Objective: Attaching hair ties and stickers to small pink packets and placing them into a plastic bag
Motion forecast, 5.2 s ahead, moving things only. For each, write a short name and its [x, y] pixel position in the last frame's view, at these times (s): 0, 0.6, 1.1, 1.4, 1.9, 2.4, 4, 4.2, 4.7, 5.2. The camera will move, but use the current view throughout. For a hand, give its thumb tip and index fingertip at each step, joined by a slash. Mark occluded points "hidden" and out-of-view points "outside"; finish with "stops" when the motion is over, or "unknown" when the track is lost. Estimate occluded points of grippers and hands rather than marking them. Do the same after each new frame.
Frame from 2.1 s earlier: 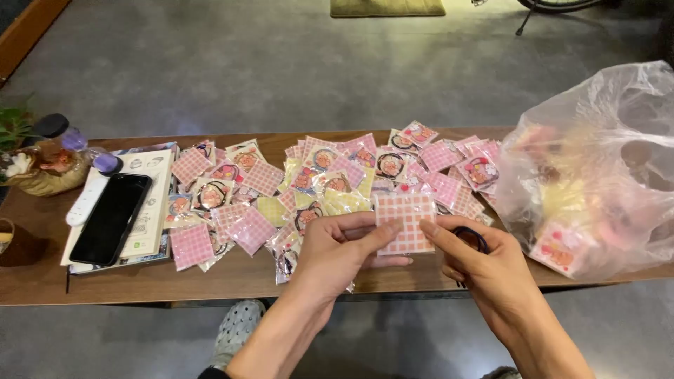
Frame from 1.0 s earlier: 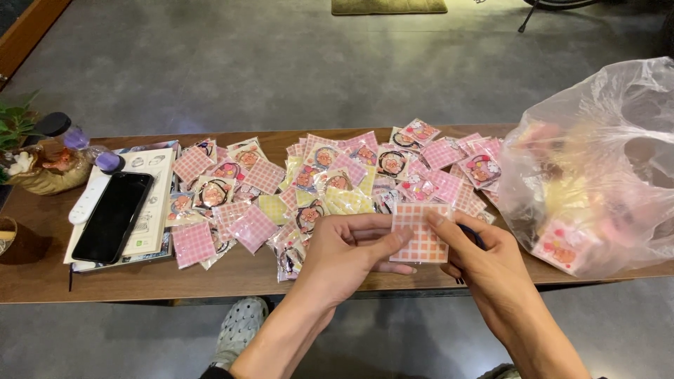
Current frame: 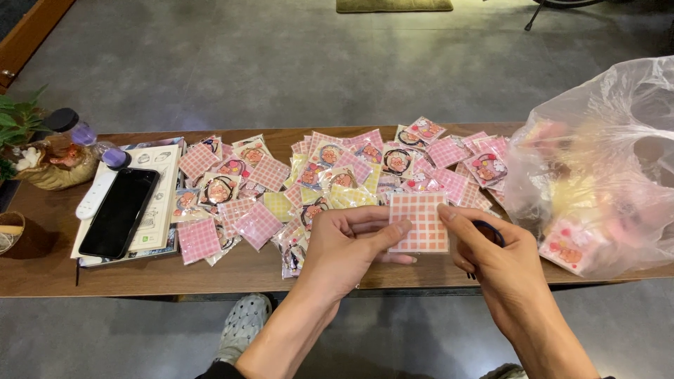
pink checkered packet: [418, 222] [399, 235] [394, 232] [419, 265] [402, 239] [412, 233] hidden hidden hidden hidden
dark navy hair tie: [487, 235] [470, 241] [475, 243] [456, 242] [416, 216] [422, 209] hidden hidden hidden hidden
pink checkered packet: hidden hidden hidden hidden hidden hidden hidden hidden [340, 260] [428, 230]
left hand: [410, 224]/[405, 218] [410, 216]/[409, 217] [385, 203]/[400, 212] [422, 233]/[429, 254] [407, 219]/[410, 214] [399, 206]/[402, 240] [330, 235]/[336, 243] [339, 281]/[351, 256] [356, 300]/[354, 256] [405, 222]/[361, 196]
right hand: [442, 211]/[438, 221] [425, 224]/[418, 231] [493, 192]/[437, 216] [479, 197]/[423, 213] [420, 232]/[425, 234] [430, 227]/[431, 230] [652, 149]/outside [625, 146]/[648, 127] [383, 298]/[359, 246] [438, 232]/[459, 278]

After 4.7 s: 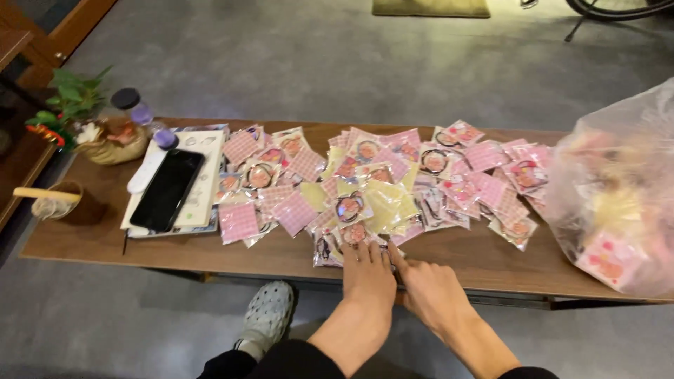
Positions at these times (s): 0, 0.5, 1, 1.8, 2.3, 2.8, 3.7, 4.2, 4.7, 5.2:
pink checkered packet: [371, 253] [472, 226] [467, 223] [435, 226] [443, 232] [451, 241] [453, 240] [448, 236] [451, 233] [459, 232]
left hand: [385, 293]/[385, 251] [453, 215]/[403, 189] [463, 222]/[450, 249] [444, 234]/[455, 240] [452, 225]/[442, 260] [453, 248]/[456, 244] [445, 247]/[453, 239] [440, 246]/[448, 251] [445, 230]/[450, 244] [449, 230]/[451, 234]
right hand: [411, 294]/[389, 241] [483, 229]/[502, 275] [479, 228]/[482, 199] [450, 251]/[453, 214] [453, 248]/[457, 225] [462, 239]/[466, 227] [492, 228]/[486, 213] [503, 226]/[471, 217] [464, 244]/[460, 234] [564, 197]/[558, 203]

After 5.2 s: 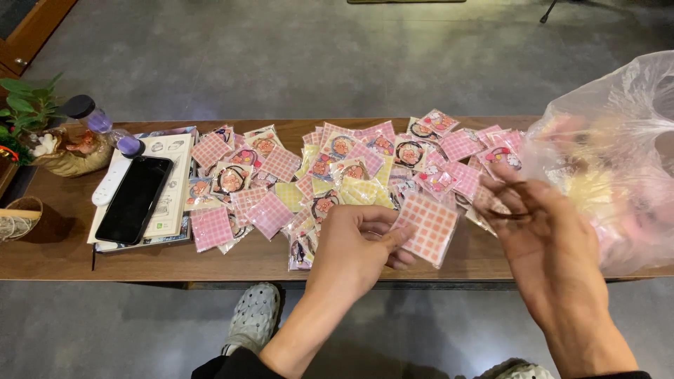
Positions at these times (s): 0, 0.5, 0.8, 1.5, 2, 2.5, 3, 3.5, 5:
pink checkered packet: [425, 227] [422, 212] [420, 209] [433, 232] [436, 232] [436, 230] [427, 236] [423, 226] [425, 232]
dark brown hair tie: [508, 208] [510, 209] [492, 225] [495, 224] [495, 225] [499, 224] [493, 226] [501, 224] [433, 218]
left hand: [416, 225]/[418, 230] [429, 234]/[421, 222] [430, 235]/[421, 216] [435, 235]/[434, 239] [438, 235]/[421, 253] [438, 233]/[428, 248] [431, 216]/[426, 229] [415, 202]/[416, 199] [423, 216]/[416, 202]
right hand: [526, 186]/[520, 192] [481, 200]/[515, 229] [447, 221]/[448, 213] [458, 214]/[449, 216] [446, 215]/[491, 244] [450, 215]/[457, 230] [443, 220]/[445, 233] [453, 214]/[447, 218] [445, 216]/[443, 222]

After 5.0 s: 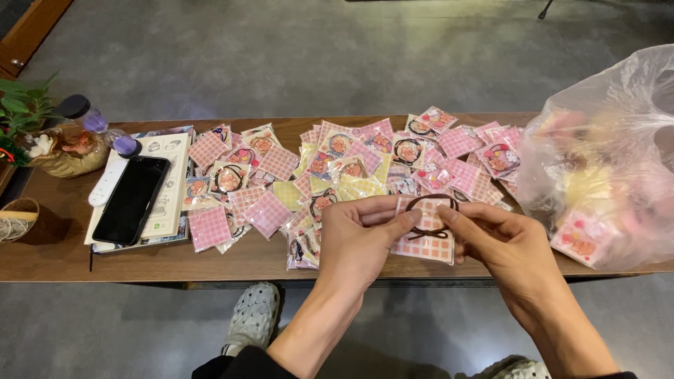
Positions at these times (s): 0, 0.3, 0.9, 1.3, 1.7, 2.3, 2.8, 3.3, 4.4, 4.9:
pink checkered packet: [423, 230] [453, 212] outside hidden hidden hidden hidden hidden hidden hidden
dark brown hair tie: [431, 216] [467, 206] outside hidden hidden hidden hidden hidden hidden hidden
yellow checkered packet: hidden hidden [519, 207] [519, 207] [493, 214] [462, 233] [431, 234] [431, 211] [424, 209] [425, 217]
right hand: [443, 214]/[441, 220] [485, 205]/[479, 213] outside outside [490, 230]/[489, 213] [447, 284]/[448, 231] [449, 256]/[444, 226] [450, 219]/[456, 186] [441, 215]/[439, 205] [440, 224]/[436, 208]

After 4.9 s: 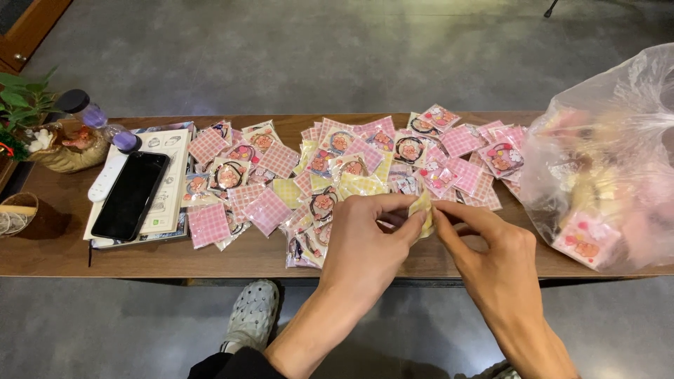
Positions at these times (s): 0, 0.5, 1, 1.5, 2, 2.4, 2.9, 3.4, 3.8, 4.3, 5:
yellow checkered packet: [421, 216] [427, 219] [423, 217] [419, 204] [418, 218] [416, 216] [428, 228] [436, 195] [429, 189] [446, 212] [452, 221]
tan hair tie: hidden hidden hidden hidden hidden hidden [527, 214] [500, 283] [503, 235] [506, 273] hidden
left hand: [423, 214]/[436, 209] [420, 218]/[423, 207] [416, 214]/[413, 209] [413, 204]/[396, 185] [419, 216]/[406, 194] [412, 210]/[402, 192] [419, 227]/[413, 189] [410, 193]/[402, 181] [423, 202]/[413, 192] [437, 217]/[435, 211] [443, 225]/[442, 219]
right hand: [437, 223]/[433, 207] [447, 217]/[444, 206] [464, 205]/[460, 203] [471, 202]/[450, 201] [440, 244]/[423, 216] [476, 203]/[460, 199] [532, 177]/[530, 209] [480, 187]/[472, 229] [445, 213]/[438, 225] [472, 192]/[507, 236] [451, 205]/[469, 230]

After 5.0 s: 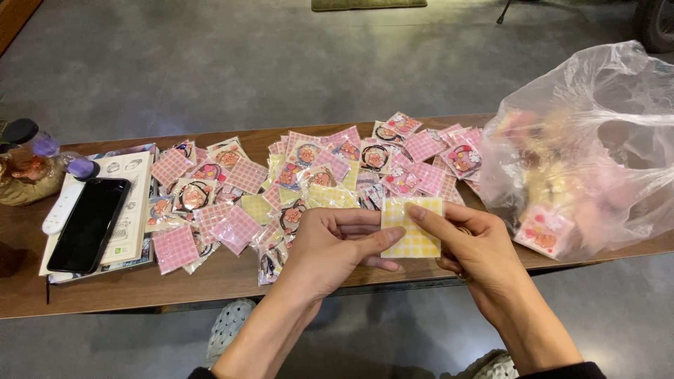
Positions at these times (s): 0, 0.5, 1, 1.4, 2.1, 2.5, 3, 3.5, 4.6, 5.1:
yellow checkered packet: [411, 227] [410, 223] [391, 235] [391, 232] [407, 247] [415, 255] [384, 247] [397, 243] [670, 143] hidden
tan hair tie: hidden hidden [456, 233] [460, 232] [443, 255] [397, 240] hidden hidden hidden hidden
left hand: [402, 233]/[402, 226] [400, 228]/[398, 225] [402, 218]/[396, 219] [387, 206]/[390, 211] [391, 236]/[400, 245] [405, 274]/[410, 268] [391, 228]/[378, 252] [393, 215]/[396, 225] [366, 229]/[369, 220] [377, 237]/[384, 225]
right hand: [411, 212]/[429, 235] [413, 208]/[453, 236] [408, 219]/[406, 229] [407, 214]/[405, 227] [459, 209]/[438, 219] [427, 221]/[395, 228] [402, 232]/[387, 221] [419, 228]/[413, 222] outside [608, 141]/[604, 131]

